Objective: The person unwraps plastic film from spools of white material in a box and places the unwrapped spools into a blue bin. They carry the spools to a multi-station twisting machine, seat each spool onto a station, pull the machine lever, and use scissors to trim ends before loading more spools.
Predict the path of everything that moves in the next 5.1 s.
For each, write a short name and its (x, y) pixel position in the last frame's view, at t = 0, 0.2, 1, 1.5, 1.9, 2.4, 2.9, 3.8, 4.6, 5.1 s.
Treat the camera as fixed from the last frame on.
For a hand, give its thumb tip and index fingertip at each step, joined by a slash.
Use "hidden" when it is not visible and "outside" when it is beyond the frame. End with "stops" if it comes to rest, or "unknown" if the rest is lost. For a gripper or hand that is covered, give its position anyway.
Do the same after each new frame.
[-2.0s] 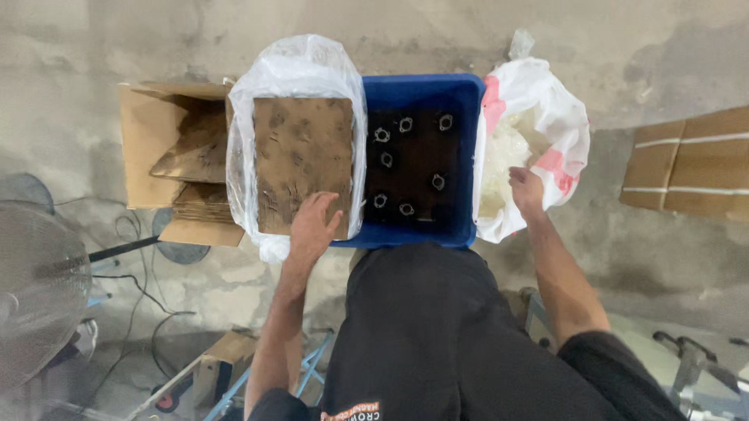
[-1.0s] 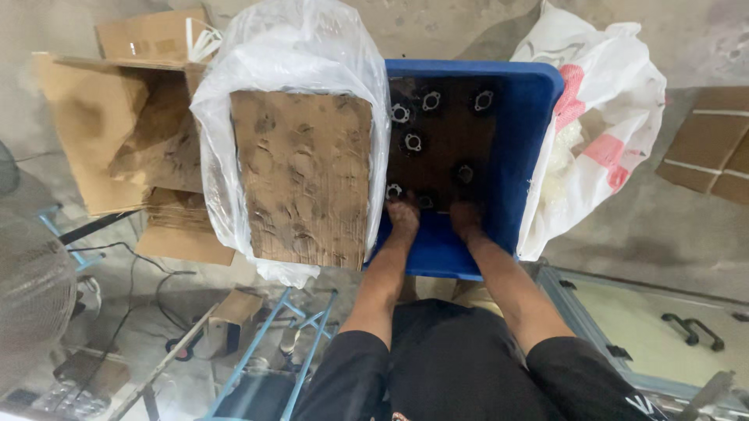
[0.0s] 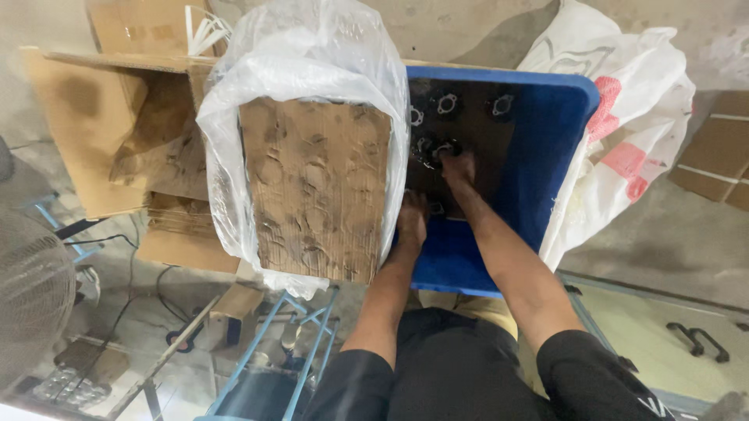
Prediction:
black slotted stator core: (446, 152) (428, 147) (514, 237) (515, 281) (516, 278) (515, 287) (515, 287) (526, 322) (476, 383) (480, 410)
black slotted stator core: (426, 150) (424, 152) (503, 231) (504, 275) (505, 274) (504, 282) (505, 282) (520, 316) (476, 381) (484, 411)
black slotted stator core: hidden hidden (493, 227) (495, 270) (495, 269) (493, 277) (494, 277) (510, 309) (472, 373) (486, 405)
black slotted stator core: (410, 201) hidden hidden hidden (442, 200) (448, 185) (435, 191) (443, 161) (441, 173) (474, 265)
black slotted stator core: (435, 208) (435, 208) (435, 208) (435, 208) (435, 208) (435, 208) (435, 208) (449, 162) (448, 175) (491, 263)
left hand: (417, 193)/(410, 187) (416, 185)/(407, 178) (440, 198)/(430, 178) (454, 196)/(454, 184) (458, 200)/(457, 196) (455, 184)/(451, 190) (437, 188)/(419, 184) (459, 171)/(457, 142) (450, 165)/(434, 154) (482, 244)/(500, 248)
right hand: (433, 138)/(446, 137) (414, 134)/(429, 137) (503, 223)/(505, 204) (504, 266)/(505, 248) (509, 266)/(507, 248) (502, 273)/(496, 254) (508, 274)/(501, 254) (535, 309)/(519, 288) (477, 376)/(473, 347) (492, 408)/(489, 393)

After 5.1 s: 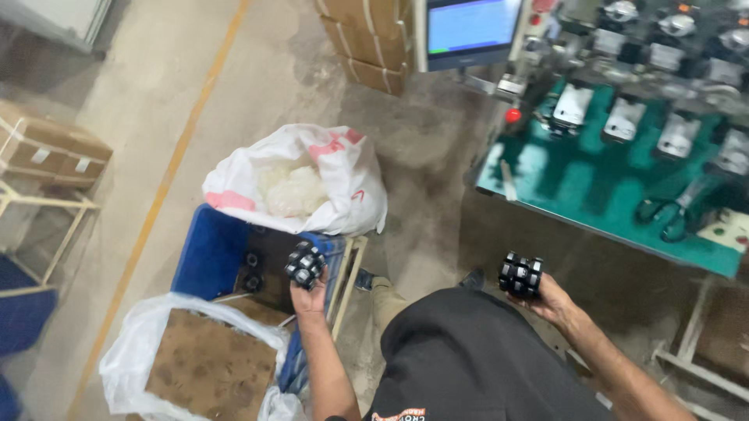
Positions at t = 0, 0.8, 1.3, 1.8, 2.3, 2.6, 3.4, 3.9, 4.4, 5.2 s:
black slotted stator core: (531, 278) (654, 185) (698, 190) outside outside outside outside stops
black slotted stator core: (520, 276) (612, 197) (638, 193) (638, 193) (638, 193) (638, 193) (638, 193) (662, 193) (744, 195) outside
black slotted stator core: (508, 274) (604, 195) (630, 195) (630, 195) (630, 195) (630, 195) (630, 195) (630, 195) (630, 195) (615, 188)
black slotted stator core: (303, 270) (575, 183) (587, 176) stops
black slotted stator core: (308, 257) (576, 191) (591, 188) (584, 183) stops
left hand: (296, 261)/(302, 249) (584, 180)/(579, 166) (584, 179)/(575, 171) (696, 188)/(720, 203) (711, 187)/(736, 208) (744, 180)/outside outside (666, 204)/(656, 187) (694, 165)/(723, 173) (616, 200)/(619, 176)
right hand: (523, 266)/(510, 265) (618, 188)/(634, 197) (636, 195)/(629, 198) (713, 228)/(685, 227) (731, 242)/(731, 230) (736, 231)/(722, 231) outside/(740, 231) (668, 225)/(649, 230) (696, 206)/(687, 206) (665, 234)/(650, 234)

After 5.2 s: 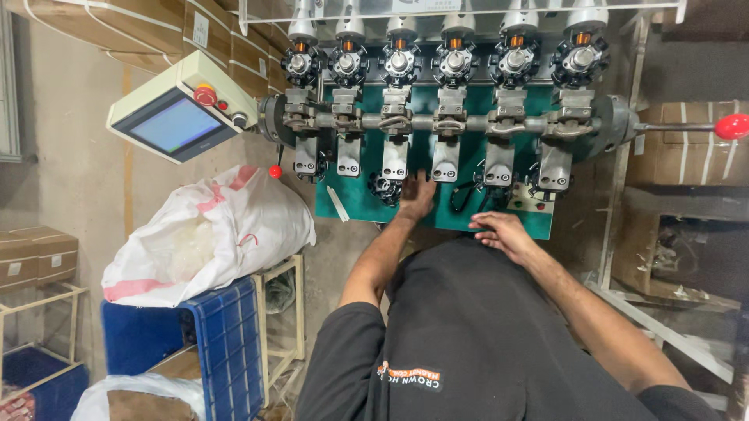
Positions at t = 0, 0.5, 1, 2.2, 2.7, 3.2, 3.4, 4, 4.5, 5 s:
black slotted stator core: (415, 191) (441, 185) (445, 176) stops
black slotted stator core: (387, 187) (387, 187) (387, 187) (403, 177) (417, 215) (392, 205) (374, 225) (358, 175) (361, 174) (349, 171)
left hand: (437, 192)/(436, 166) (417, 159)/(452, 157) (443, 149)/(476, 157) (394, 147)/(423, 149) (443, 214)/(447, 205) (415, 209)/(411, 188) (385, 206)/(392, 215) (356, 155)/(384, 155) (369, 161)/(391, 164) (359, 176)/(377, 166)
right hand: (480, 215)/(472, 216) (446, 187)/(443, 188) (453, 203)/(449, 197) (406, 190)/(403, 190) (445, 226)/(442, 229) (405, 217)/(396, 197) (389, 226)/(387, 220) (373, 186)/(372, 188) (376, 191)/(379, 190) (441, 160)/(431, 158)

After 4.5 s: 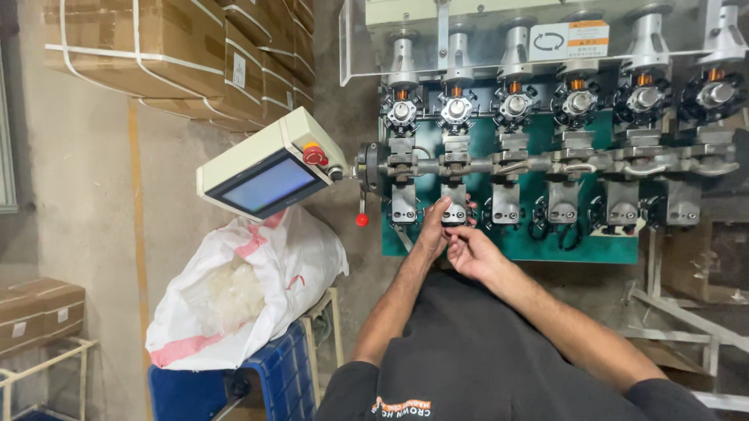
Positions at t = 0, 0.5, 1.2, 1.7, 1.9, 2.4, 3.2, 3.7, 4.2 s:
black slotted stator core: (477, 220) (477, 220) (491, 216) stops
left hand: (447, 198)/(466, 198) (436, 214)/(448, 201) (474, 191)/(486, 187) (317, 184)/(333, 177) (334, 164)/(333, 178) (337, 155)/(340, 164) (340, 176)/(331, 174) (339, 174)/(334, 182) (333, 171)/(333, 186)
right hand: (449, 226)/(452, 225) (545, 197)/(529, 195) outside outside outside outside outside outside outside

